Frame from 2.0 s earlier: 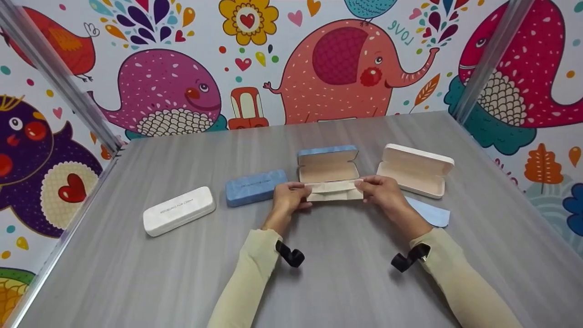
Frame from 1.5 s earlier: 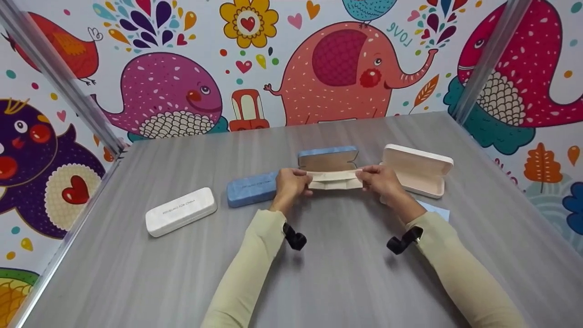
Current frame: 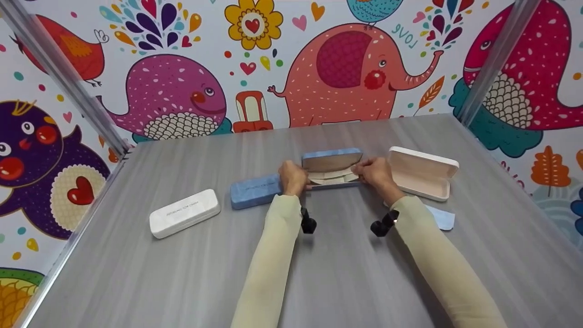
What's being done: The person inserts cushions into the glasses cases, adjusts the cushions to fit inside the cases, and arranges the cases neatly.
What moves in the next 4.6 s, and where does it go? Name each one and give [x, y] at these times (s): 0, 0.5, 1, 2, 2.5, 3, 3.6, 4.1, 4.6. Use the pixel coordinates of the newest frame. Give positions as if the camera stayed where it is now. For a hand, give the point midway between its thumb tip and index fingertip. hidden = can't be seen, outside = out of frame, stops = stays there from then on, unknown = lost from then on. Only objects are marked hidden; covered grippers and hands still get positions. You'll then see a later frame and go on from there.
left hand: [306, 179] [302, 178] [300, 165] [309, 165] [308, 165] [310, 167] [311, 169] [309, 175] [308, 179]
right hand: [354, 173] [357, 174] [369, 158] [353, 160] [353, 159] [356, 165] [358, 169] stops

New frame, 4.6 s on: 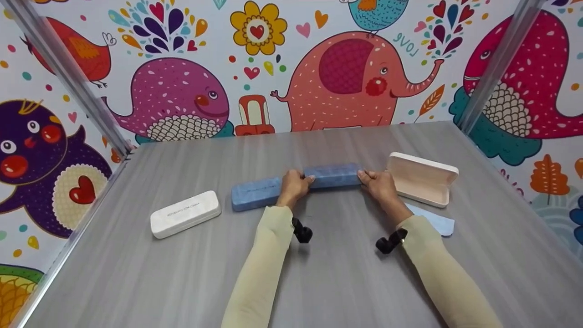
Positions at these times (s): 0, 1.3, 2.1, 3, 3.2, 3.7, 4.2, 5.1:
light blue cloth cushion: [434, 221] [434, 221] [434, 221] [434, 221] [434, 221] [428, 214] [430, 216] [425, 208]
left hand: [309, 183] [307, 188] [329, 185] [388, 211] [392, 211] [391, 210] [390, 211] [386, 203]
right hand: [360, 175] [359, 178] [376, 186] [429, 204] [436, 208] [448, 219] [445, 226] [445, 221]

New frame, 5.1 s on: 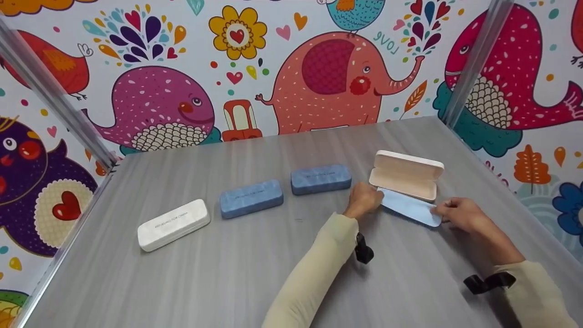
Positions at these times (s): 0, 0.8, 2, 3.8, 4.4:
light blue cloth cushion: [408, 207] [404, 195] [403, 183] stops
left hand: [374, 202] [377, 188] [378, 174] [377, 159] [378, 159]
right hand: [433, 216] [427, 200] [425, 186] [451, 171] [440, 170]

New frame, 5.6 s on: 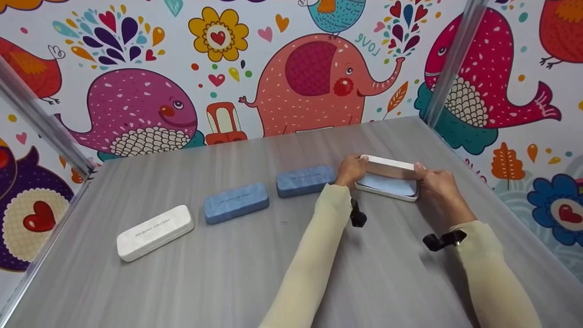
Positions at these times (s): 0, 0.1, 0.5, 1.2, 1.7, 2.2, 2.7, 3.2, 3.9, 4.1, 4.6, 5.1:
left hand: [364, 160] [364, 160] [364, 163] [364, 166] [363, 175] [362, 173] [361, 175] [361, 177] [361, 179] [361, 179] [359, 183] [359, 185]
right hand: [422, 172] [421, 173] [419, 174] [415, 178] [415, 177] [417, 177] [416, 180] [415, 181] [416, 183] [416, 183] [416, 186] [414, 188]

